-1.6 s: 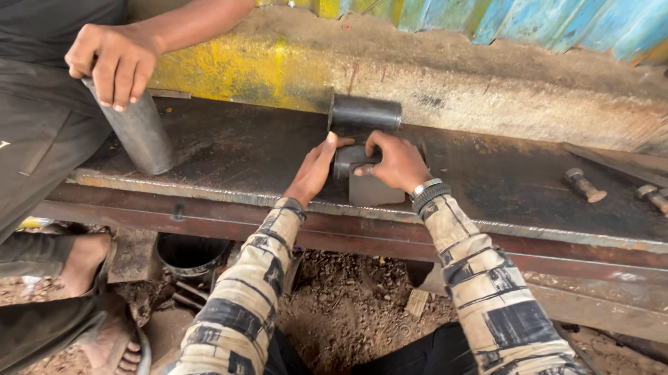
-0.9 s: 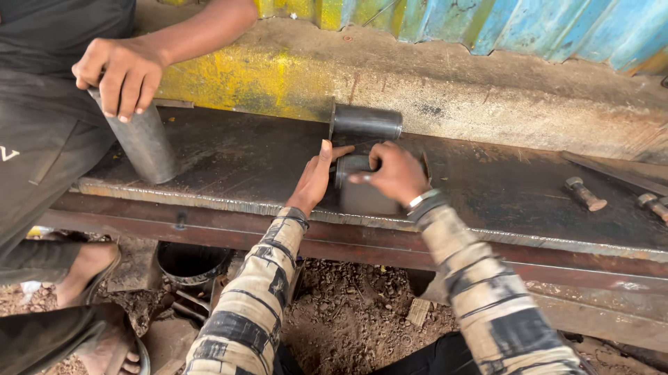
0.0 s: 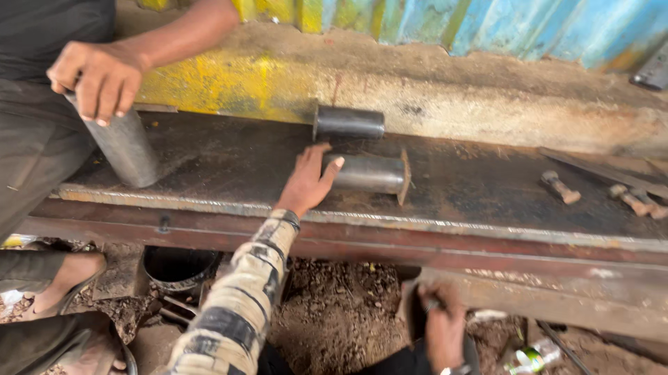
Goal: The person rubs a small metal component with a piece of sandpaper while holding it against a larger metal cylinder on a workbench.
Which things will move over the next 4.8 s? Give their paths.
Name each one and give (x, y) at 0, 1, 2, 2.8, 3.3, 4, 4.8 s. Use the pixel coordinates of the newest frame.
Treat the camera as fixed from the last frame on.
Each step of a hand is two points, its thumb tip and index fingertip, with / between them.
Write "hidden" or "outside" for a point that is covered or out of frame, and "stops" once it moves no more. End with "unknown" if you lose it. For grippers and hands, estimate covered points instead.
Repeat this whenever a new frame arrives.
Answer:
piece of sandpaper: (415, 307) (388, 358) outside (453, 287) (392, 155) stops
left hand: (338, 160)/(329, 148) (390, 189)/(400, 149) (364, 145)/(337, 162) (366, 141)/(341, 153) (361, 157)/(359, 157) (378, 149)/(362, 163) (365, 161)/(362, 160)
right hand: (421, 290)/(427, 292) (396, 344)/(397, 331) outside/(423, 368) (465, 311)/(453, 289) (401, 173)/(399, 160) (390, 175)/(391, 161) (378, 179)/(394, 155)

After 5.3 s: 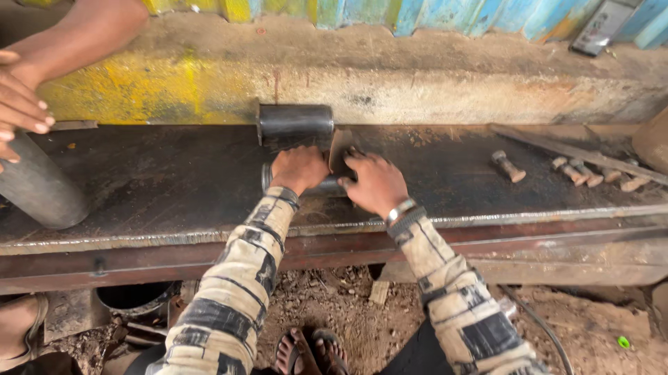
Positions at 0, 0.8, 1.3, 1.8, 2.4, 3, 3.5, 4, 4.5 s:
piece of sandpaper: (341, 153) (342, 152) (368, 139) (346, 163) (339, 163) (333, 150) (388, 148) (393, 145) (332, 165)
left hand: (327, 156)/(315, 163) (327, 160)/(313, 165) (329, 153)/(315, 165) (329, 154)/(314, 168) (315, 164)/(313, 166) (324, 159)/(314, 156) (327, 153)/(314, 166) (328, 155)/(313, 167) (322, 173)/(317, 158)
right hand: (341, 181)/(346, 159) (330, 198)/(349, 160) (366, 145)/(367, 145) (354, 185)/(358, 168) (346, 185)/(349, 161) (334, 172)/(346, 154) (381, 150)/(379, 146) (381, 163)/(381, 150) (354, 187)/(349, 162)

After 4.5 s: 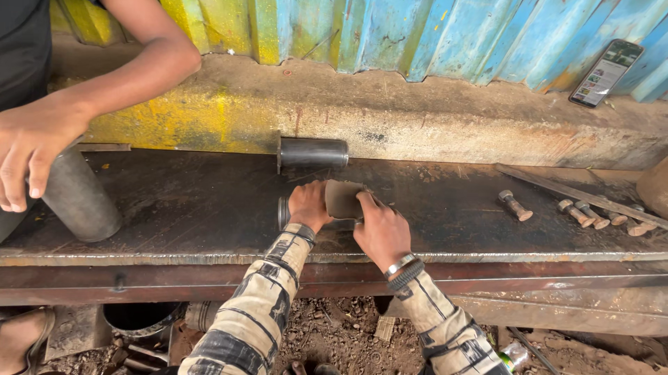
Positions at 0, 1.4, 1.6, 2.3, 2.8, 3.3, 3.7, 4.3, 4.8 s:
piece of sandpaper: (345, 200) (341, 186) (344, 194) (340, 181) (342, 186) (340, 188) (346, 187) (339, 177) (339, 187)
left hand: (334, 207)/(330, 192) (337, 193)/(323, 190) (340, 199)/(318, 193) (337, 189)/(323, 195) (338, 190)/(322, 190) (338, 189)/(322, 193) (335, 191)/(327, 194) (335, 186)/(319, 188) (341, 183)/(321, 185)
right hand: (366, 221)/(361, 197) (355, 207)/(360, 196) (355, 214)/(358, 205) (350, 192)/(355, 198) (352, 208)/(356, 206) (350, 204)/(355, 211) (351, 200)/(359, 210) (349, 188)/(357, 197) (351, 200)/(353, 204)

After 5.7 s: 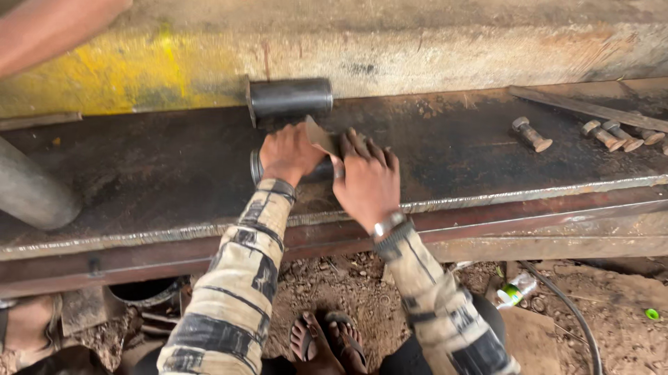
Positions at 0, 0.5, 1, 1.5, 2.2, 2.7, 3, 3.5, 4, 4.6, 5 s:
piece of sandpaper: (323, 139) (320, 131) (378, 131) (380, 129) (394, 150) (395, 154) (392, 155) (334, 156) (326, 146) (321, 147) (318, 136)
left hand: (325, 148)/(305, 120) (322, 139)/(306, 139) (323, 141)/(308, 146) (325, 141)/(309, 147) (354, 150)/(316, 167) (346, 155)/(332, 154) (354, 150)/(316, 160) (323, 151)/(307, 148) (325, 147)/(308, 149) (323, 145)/(310, 147) (323, 158)/(309, 142)
right hand: (338, 160)/(345, 133) (331, 154)/(335, 138) (374, 147)/(372, 139) (378, 144)/(372, 135) (386, 163)/(385, 155) (390, 165)/(386, 158) (387, 166)/(382, 157) (351, 176)/(351, 148) (337, 168)/(336, 138) (325, 159)/(343, 145) (314, 153)/(344, 131)

